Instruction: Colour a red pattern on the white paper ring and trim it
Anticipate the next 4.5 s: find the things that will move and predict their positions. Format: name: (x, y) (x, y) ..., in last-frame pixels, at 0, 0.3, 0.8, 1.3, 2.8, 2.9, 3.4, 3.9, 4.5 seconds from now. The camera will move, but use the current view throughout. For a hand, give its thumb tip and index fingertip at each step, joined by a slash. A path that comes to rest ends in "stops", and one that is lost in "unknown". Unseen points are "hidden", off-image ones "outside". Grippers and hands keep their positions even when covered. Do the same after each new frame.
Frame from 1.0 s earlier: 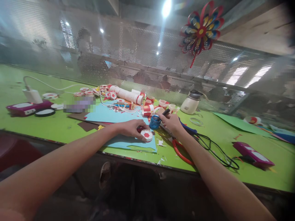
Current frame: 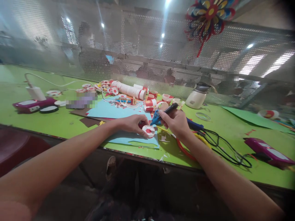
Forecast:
black and blue marker pen: (165, 113) (160, 116) (158, 117) (158, 117) (160, 117) (160, 117) (159, 117) stops
right hand: (158, 112)/(161, 120) (154, 116)/(158, 124) (153, 118)/(155, 122) (153, 118)/(155, 122) (154, 117)/(158, 124) (154, 117)/(158, 123) (154, 118)/(159, 124) (153, 119)/(155, 122) (153, 119)/(156, 122)

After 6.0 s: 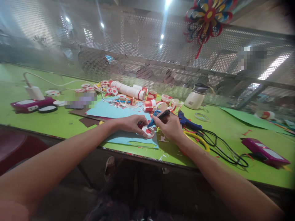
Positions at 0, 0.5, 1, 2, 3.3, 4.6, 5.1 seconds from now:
black and blue marker pen: (159, 118) (159, 120) (159, 120) (160, 118) (159, 121) (170, 108) (166, 110)
right hand: (154, 117)/(157, 123) (153, 119)/(156, 123) (154, 119)/(157, 122) (154, 117)/(158, 123) (154, 118)/(160, 125) (167, 105)/(169, 113) (160, 111)/(163, 117)

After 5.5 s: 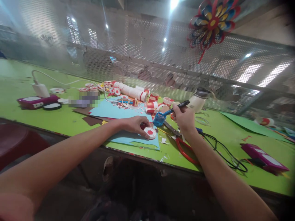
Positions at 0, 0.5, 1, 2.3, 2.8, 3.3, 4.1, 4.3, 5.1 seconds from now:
black and blue marker pen: (168, 113) (167, 115) (162, 119) stops

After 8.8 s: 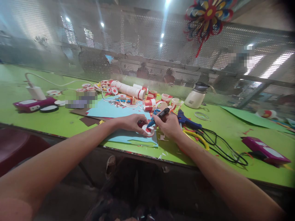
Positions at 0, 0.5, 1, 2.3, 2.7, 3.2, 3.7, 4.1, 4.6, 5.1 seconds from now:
black and blue marker pen: (159, 117) (157, 117) (162, 114) (159, 116) (159, 116) (170, 109) (183, 102) (170, 105) (164, 109) (168, 107)
right hand: (153, 116)/(156, 123) (151, 117)/(157, 124) (157, 111)/(161, 119) (153, 114)/(159, 123) (154, 114)/(158, 121) (165, 106)/(165, 114) (179, 100)/(177, 100) (167, 103)/(169, 110) (159, 110)/(163, 117) (165, 104)/(167, 113)

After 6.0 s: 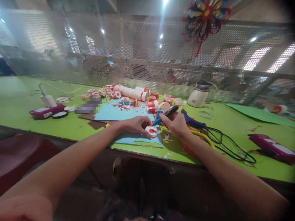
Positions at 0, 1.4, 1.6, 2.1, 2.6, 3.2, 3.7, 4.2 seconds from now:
black and blue marker pen: (166, 115) (162, 117) (162, 117) (166, 115) (163, 117) (162, 118) (160, 121) (161, 120)
right hand: (159, 115)/(162, 119) (156, 118)/(158, 120) (156, 118)/(157, 120) (159, 114)/(161, 117) (157, 117)/(159, 121) (157, 118)/(159, 121) (154, 123)/(156, 124) (156, 121)/(156, 123)

